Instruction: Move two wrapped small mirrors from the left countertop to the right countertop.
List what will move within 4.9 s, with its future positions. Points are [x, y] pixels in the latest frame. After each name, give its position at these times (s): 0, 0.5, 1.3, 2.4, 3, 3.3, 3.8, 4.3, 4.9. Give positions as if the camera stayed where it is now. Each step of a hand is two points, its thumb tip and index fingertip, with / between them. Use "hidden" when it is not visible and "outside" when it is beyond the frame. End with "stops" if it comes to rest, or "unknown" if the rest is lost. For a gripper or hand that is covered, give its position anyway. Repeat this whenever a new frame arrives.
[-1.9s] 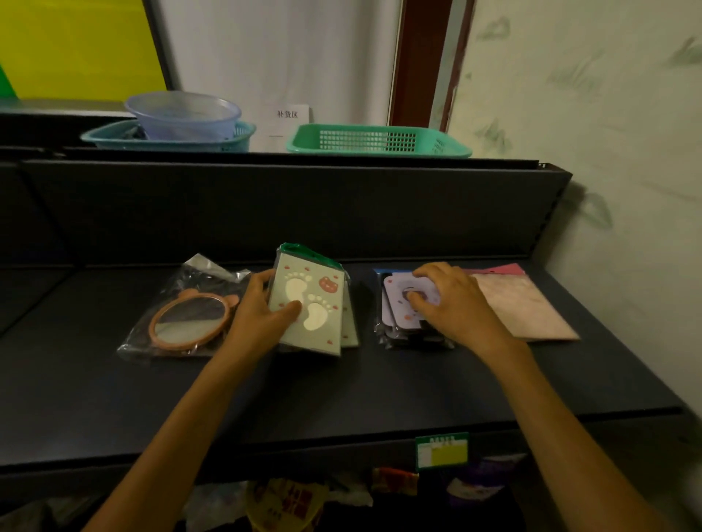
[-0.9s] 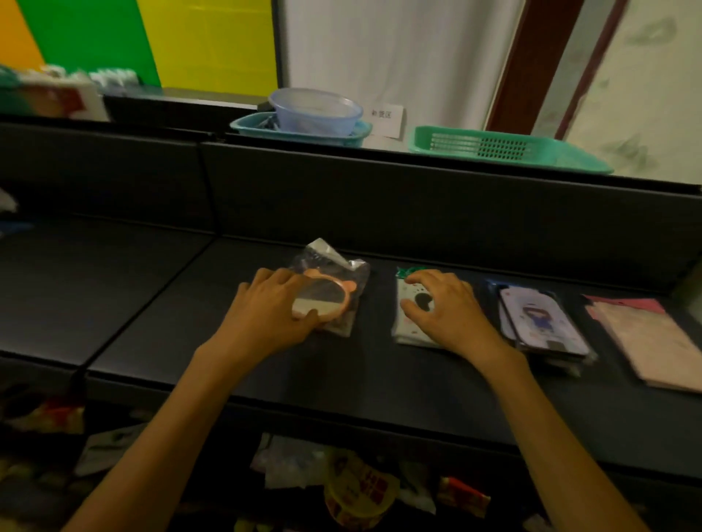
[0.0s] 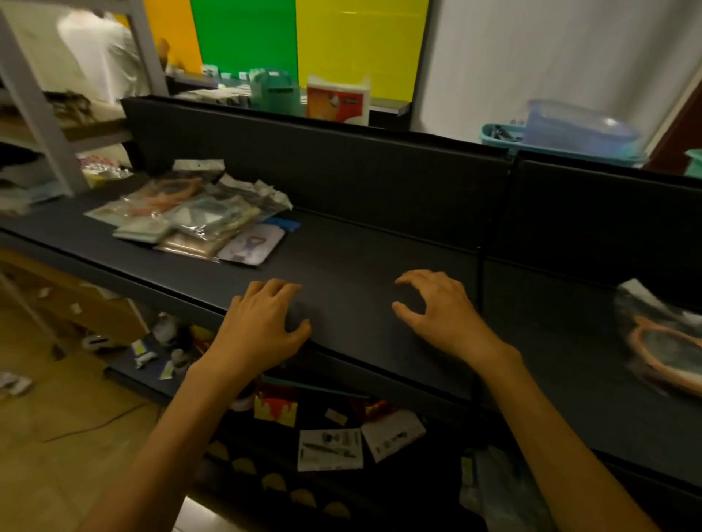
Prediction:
wrapped orange bear-ear mirror: [165, 190] [165, 190] [170, 189] [276, 245] [558, 389] [686, 386] [678, 303] [665, 319] outside
wrapped blue bear-ear mirror: [206, 214] [206, 214] [199, 212] [325, 306] outside outside outside outside outside
left hand: [311, 318]/[302, 278] [214, 223]/[211, 195] [163, 198]/[165, 181] [261, 226]/[274, 212] [528, 348]/[539, 328] [650, 349]/[652, 328] [639, 282]/[641, 263] [628, 301]/[616, 281] [691, 321]/[665, 297]
right hand: [392, 303]/[394, 278] [291, 239]/[299, 219] [190, 215]/[250, 213] [341, 309]/[358, 299] outside outside outside outside outside

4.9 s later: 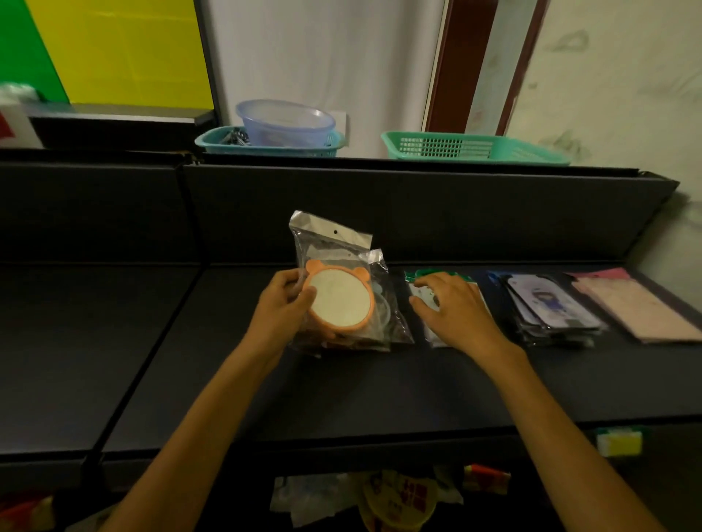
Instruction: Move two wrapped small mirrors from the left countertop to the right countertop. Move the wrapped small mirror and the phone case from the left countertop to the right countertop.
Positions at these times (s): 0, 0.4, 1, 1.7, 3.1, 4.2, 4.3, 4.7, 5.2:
left hand: [312, 287]/[303, 270] [341, 294]/[317, 269] [307, 304]/[292, 266] [149, 354]/[134, 309] outside outside outside outside outside
right hand: [412, 296]/[415, 277] [419, 294]/[419, 278] [404, 293]/[405, 273] [251, 318]/[255, 292] outside outside outside outside outside/[1, 473]

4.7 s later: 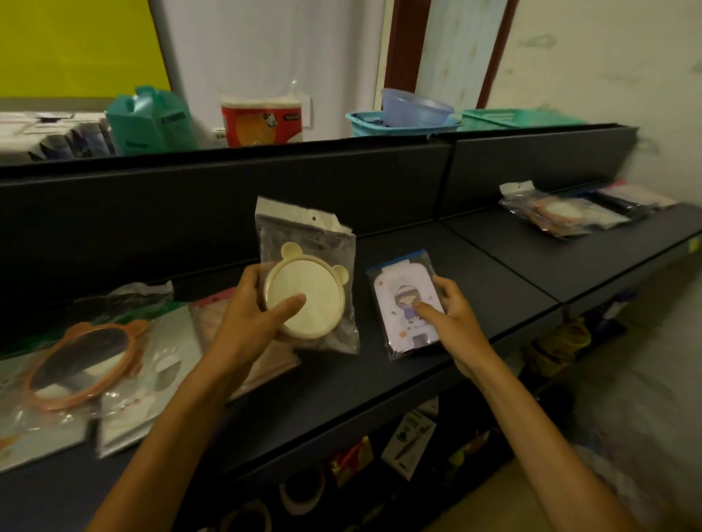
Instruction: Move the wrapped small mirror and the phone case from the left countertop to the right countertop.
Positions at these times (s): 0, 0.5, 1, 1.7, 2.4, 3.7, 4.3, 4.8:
wrapped cream bear-ear mirror: [304, 297] [516, 298] [637, 270] [630, 204] [621, 190] [557, 199] stops
lilac cartoon girl phone case: [408, 304] [596, 304] outside [679, 214] [629, 191] [634, 193] stops
left hand: [303, 293]/[283, 265] [523, 297]/[498, 268] [643, 266]/[622, 244] [631, 201]/[615, 186] [619, 190]/[607, 177] [557, 198]/[533, 185] [563, 206]/[542, 188] [544, 237]/[521, 216]
right hand: [414, 301]/[423, 281] [608, 302]/[619, 281] outside [685, 210]/[691, 199] [631, 187]/[627, 181] [594, 196]/[588, 187] [579, 200]/[569, 187] [570, 212]/[559, 198]

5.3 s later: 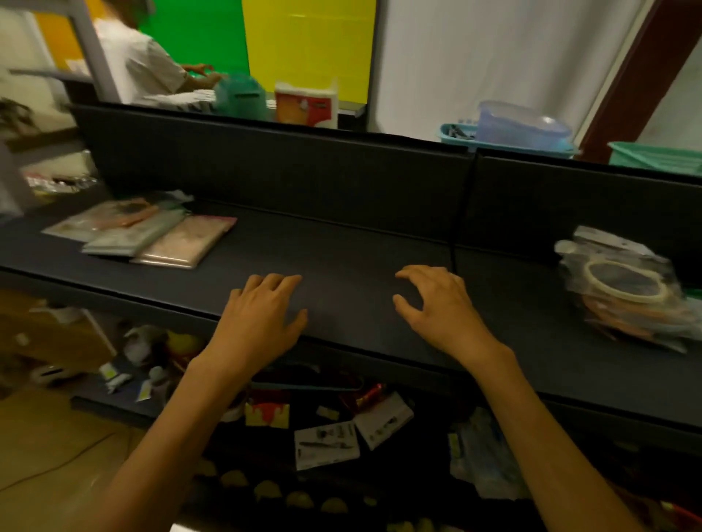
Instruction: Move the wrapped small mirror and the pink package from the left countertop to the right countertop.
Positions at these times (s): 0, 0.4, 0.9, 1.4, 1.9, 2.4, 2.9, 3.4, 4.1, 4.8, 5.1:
wrapped orange bear-ear mirror: [126, 211] [126, 211] [126, 211] [126, 211] [125, 212] [125, 205] [242, 271] [460, 357] outside outside outside
pink quilted package: [186, 240] [186, 240] [186, 240] [186, 240] [199, 243] [213, 247] [337, 333] [627, 500] outside outside outside
left hand: [308, 305]/[300, 265] [171, 274]/[165, 242] [98, 222]/[95, 203] [107, 214]/[122, 200] [113, 215]/[112, 182] [119, 202]/[110, 170] [225, 268]/[240, 226] [453, 357]/[457, 299] outside outside outside
right hand: [393, 295]/[396, 270] [249, 270]/[256, 248] [178, 230]/[191, 213] [156, 238]/[211, 225] [168, 241]/[222, 235] [207, 244]/[233, 228] [341, 338]/[375, 315] [650, 519]/outside outside outside outside

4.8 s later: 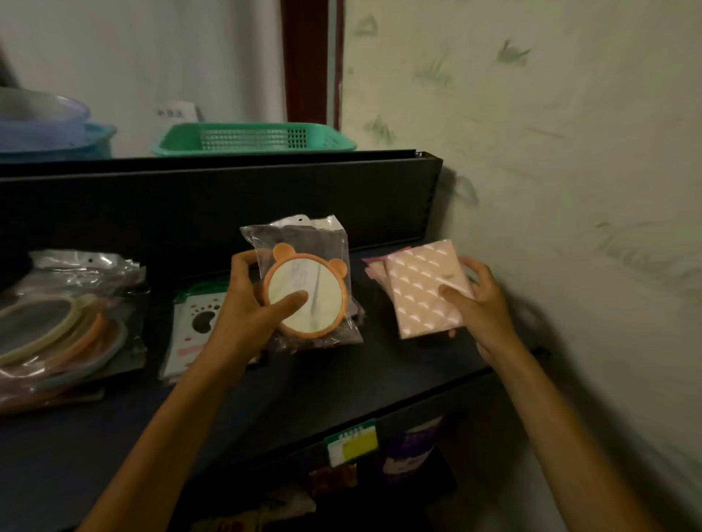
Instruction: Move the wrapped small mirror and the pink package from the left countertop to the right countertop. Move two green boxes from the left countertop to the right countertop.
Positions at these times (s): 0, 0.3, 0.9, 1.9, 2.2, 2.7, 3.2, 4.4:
wrapped orange bear-ear mirror: [305, 295] [298, 281] [249, 291] [9, 316] [14, 316] [10, 321] stops
pink quilted package: [429, 289] [411, 274] [404, 281] stops
left hand: [304, 293]/[270, 251] [294, 280]/[258, 244] [248, 293]/[206, 252] outside [4, 324]/outside outside outside unknown
right hand: [440, 287]/[455, 257] [420, 270]/[427, 250] [369, 268]/[370, 250] [124, 316]/[133, 290] [131, 317]/[138, 289] [128, 313]/[136, 285] outside unknown

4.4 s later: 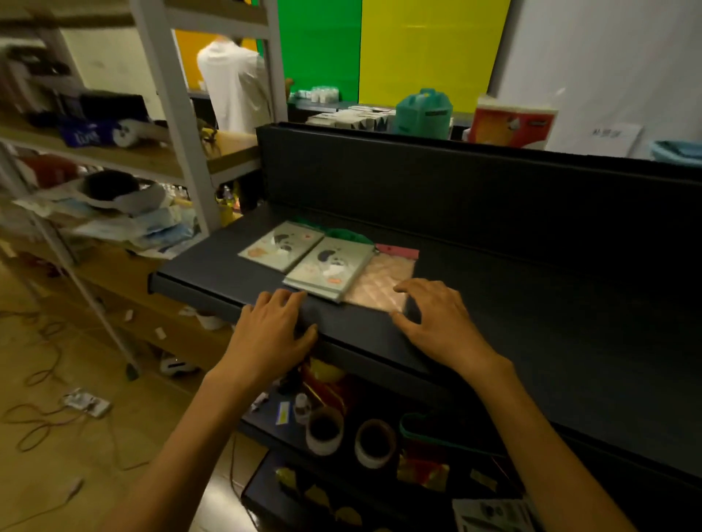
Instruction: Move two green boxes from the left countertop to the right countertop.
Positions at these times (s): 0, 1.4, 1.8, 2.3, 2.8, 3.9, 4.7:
green footprint box with heart sticker: [282, 245] [270, 233] [296, 224] [594, 424] outside outside outside
green footprint box with white cat: [331, 263] [327, 250] [383, 274] outside hidden outside outside
left hand: [318, 321]/[306, 285] [273, 240]/[276, 212] [301, 239]/[301, 204] [577, 425]/[577, 351] outside outside outside
right hand: [391, 309]/[394, 285] [336, 261]/[368, 252] [402, 288]/[434, 275] outside unknown

